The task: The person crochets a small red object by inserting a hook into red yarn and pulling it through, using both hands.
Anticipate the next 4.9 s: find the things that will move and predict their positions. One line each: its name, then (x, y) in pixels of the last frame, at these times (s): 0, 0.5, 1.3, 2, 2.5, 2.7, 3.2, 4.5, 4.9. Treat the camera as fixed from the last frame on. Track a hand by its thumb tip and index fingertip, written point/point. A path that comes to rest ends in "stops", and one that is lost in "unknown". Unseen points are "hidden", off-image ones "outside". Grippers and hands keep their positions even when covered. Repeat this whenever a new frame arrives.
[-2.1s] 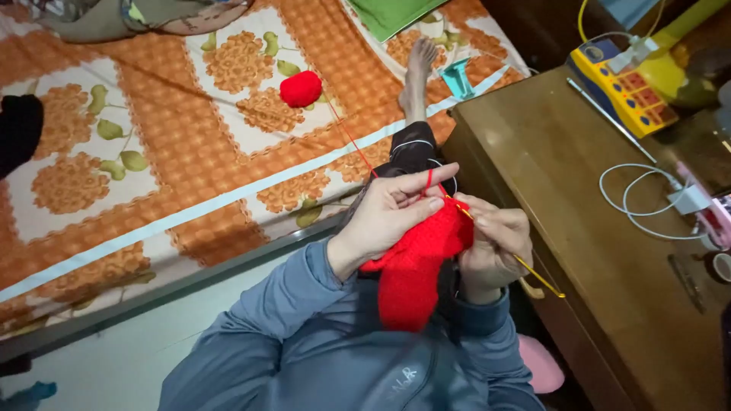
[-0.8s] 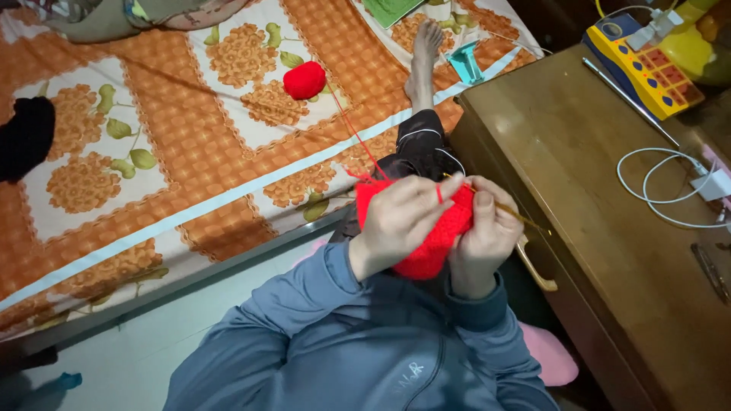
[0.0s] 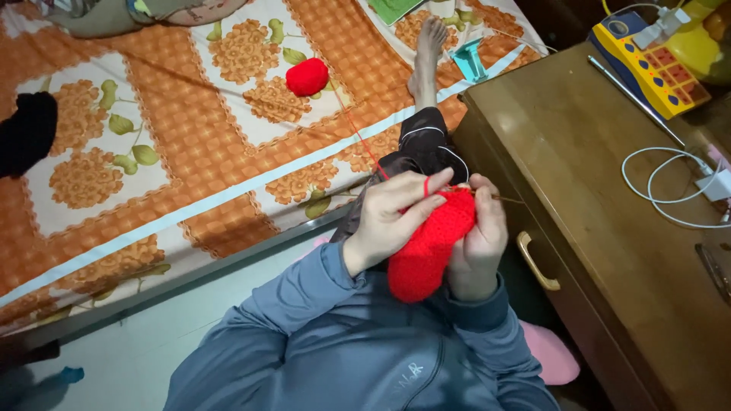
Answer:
red crocheted piece: (427, 247) (408, 242) (397, 247) (413, 249) (417, 255) (415, 251) (417, 251) (422, 247) (417, 243)
gold crochet hook: (491, 196) (512, 218) (519, 200) (497, 213) (494, 200) (505, 202) (519, 211) (519, 248) (516, 215)
left hand: (443, 200)/(446, 176) (438, 211)/(448, 173) (428, 222)/(452, 194) (450, 210)/(456, 176) (431, 200)/(451, 168) (426, 199)/(447, 165) (430, 203)/(441, 165) (436, 202)/(443, 169) (432, 199)/(444, 176)
right hand: (488, 193)/(475, 182) (472, 207)/(467, 199) (503, 200)/(487, 207) (460, 204)/(458, 204) (480, 197)/(470, 201) (485, 198)/(474, 204) (495, 202)/(488, 204) (492, 228)/(482, 221) (504, 207)/(494, 209)

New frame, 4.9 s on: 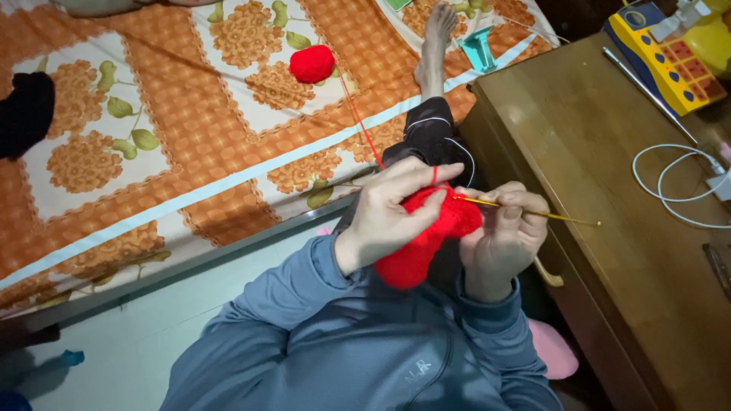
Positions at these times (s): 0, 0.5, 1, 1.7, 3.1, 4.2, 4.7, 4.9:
red crocheted piece: (425, 237) (430, 245) (431, 252) (422, 250) (439, 251) (428, 249) (432, 243) (429, 235)
gold crochet hook: (528, 211) (506, 212) (516, 207) (534, 223) (520, 199) (533, 207) (534, 227) (523, 235)
left hand: (442, 193)/(456, 169) (461, 195)/(468, 189) (462, 216)/(460, 151) (443, 208)/(459, 166) (447, 205)/(470, 175) (444, 202)/(457, 165) (446, 197)/(460, 170) (445, 196)/(460, 174)
right hand: (516, 202)/(505, 204) (484, 194)/(474, 195) (499, 200)/(485, 195) (502, 211)/(481, 207) (509, 192)/(486, 198) (513, 201)/(504, 201) (495, 205)/(485, 209) (476, 200)/(471, 208)

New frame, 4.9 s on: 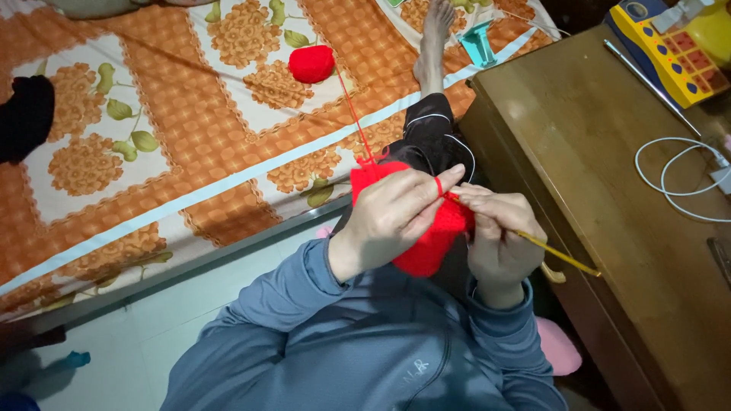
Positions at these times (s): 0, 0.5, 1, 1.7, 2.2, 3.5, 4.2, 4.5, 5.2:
red crocheted piece: (427, 235) (431, 253) (424, 245) (433, 255) (447, 266) (441, 259) (424, 257) (421, 258) (430, 257)
gold crochet hook: (523, 234) (490, 253) (532, 237) (524, 215) (527, 210) (512, 206) (534, 229) (538, 229) (505, 213)
left hand: (443, 196)/(458, 173) (453, 212)/(453, 165) (444, 196)/(450, 182) (435, 211)/(464, 180) (403, 228)/(424, 218) (453, 197)/(449, 137) (451, 210)/(461, 135) (440, 218)/(457, 151) (463, 210)/(475, 151)
right hand: (474, 199)/(470, 208) (464, 214)/(461, 213) (514, 224)/(501, 218) (492, 204)/(483, 201) (508, 209)/(493, 210) (499, 196)/(485, 189) (503, 225)/(483, 212) (507, 226)/(486, 219) (482, 210)/(470, 203)

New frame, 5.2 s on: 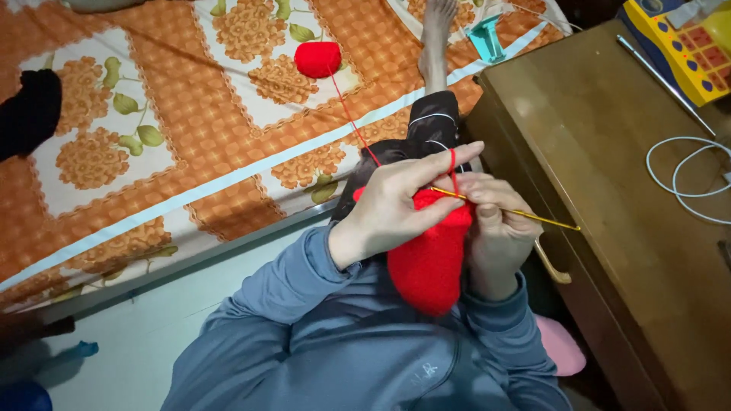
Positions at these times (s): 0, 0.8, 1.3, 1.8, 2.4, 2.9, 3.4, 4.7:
red crocheted piece: (429, 253) (427, 250) (425, 246) (424, 234) (416, 218) (415, 230) (412, 221) (412, 254)
gold crochet hook: (505, 209) (512, 184) (526, 187) (528, 211) (516, 195) (511, 174) (518, 185) (499, 176)
left hand: (462, 206)/(474, 146) (436, 199)/(451, 137) (430, 195)/(446, 133) (427, 186)/(449, 130) (425, 173)/(420, 114) (424, 178)/(426, 121) (415, 172)/(411, 112) (417, 198)/(411, 139)
right hand: (482, 206)/(470, 199) (502, 188)/(492, 191) (504, 189)/(499, 190) (485, 197)/(489, 192) (483, 187)/(479, 183) (506, 176)/(497, 176) (487, 177)/(481, 178) (496, 179)/(486, 179)

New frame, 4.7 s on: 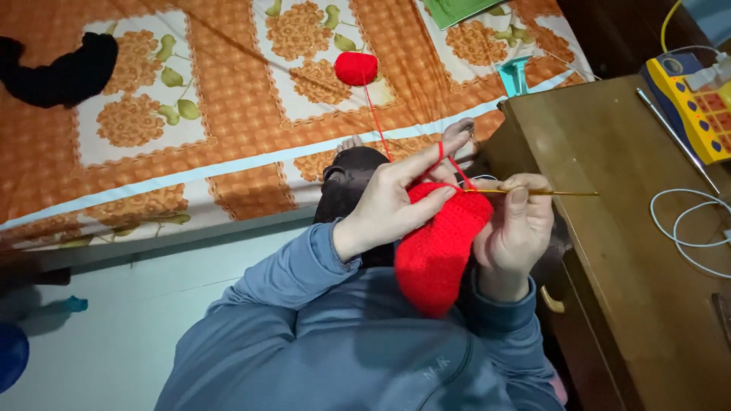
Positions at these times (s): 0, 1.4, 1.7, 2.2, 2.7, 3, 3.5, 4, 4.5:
gold crochet hook: (529, 192) (511, 247) (526, 251) (541, 228) (517, 199) (530, 223) (545, 233) (559, 232) (522, 221)
left hand: (457, 194)/(466, 137) (468, 198)/(466, 138) (467, 201)/(471, 149) (464, 198)/(478, 167) (460, 202)/(489, 191) (476, 205)/(477, 162) (466, 210)/(478, 164) (454, 217)/(481, 183) (478, 215)/(495, 182)
right hand: (526, 193)/(515, 192) (487, 221)/(487, 206) (497, 233)/(492, 215) (531, 226)/(515, 220) (514, 197)/(501, 185) (507, 211)/(501, 206) (508, 218)/(497, 212) (532, 224)/(513, 224) (494, 215)/(487, 212)

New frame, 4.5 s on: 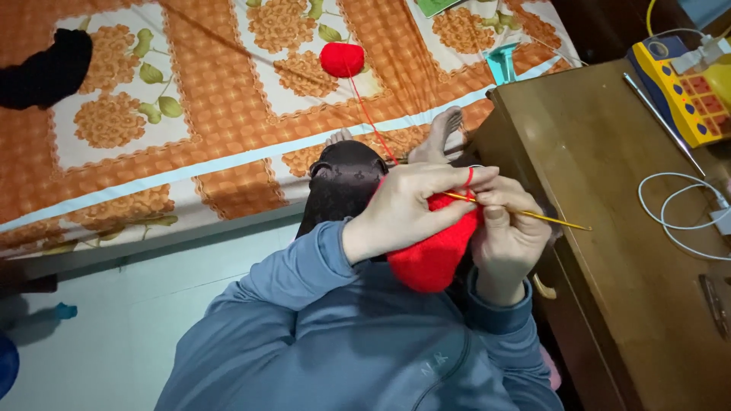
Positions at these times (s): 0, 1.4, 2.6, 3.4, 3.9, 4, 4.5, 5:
red crocheted piece: (432, 244) (439, 245) (440, 245) (443, 245) (442, 245) (442, 245) (444, 240) (443, 230)
gold crochet hook: (516, 210) (535, 204) (544, 208) (533, 196) (528, 199) (531, 201) (549, 214) (537, 233)
left hand: (472, 205)/(489, 171) (451, 198)/(474, 154) (445, 197)/(472, 154) (451, 200)/(478, 159) (451, 200)/(475, 157) (453, 198)/(476, 156) (452, 202)/(474, 157) (456, 195)/(479, 158)
right hand: (488, 205)/(481, 202) (517, 202)/(515, 194) (508, 208)/(519, 200) (506, 197)/(518, 191) (509, 199)/(506, 195) (512, 200)/(507, 196) (509, 204)/(516, 202) (491, 209)/(499, 206)

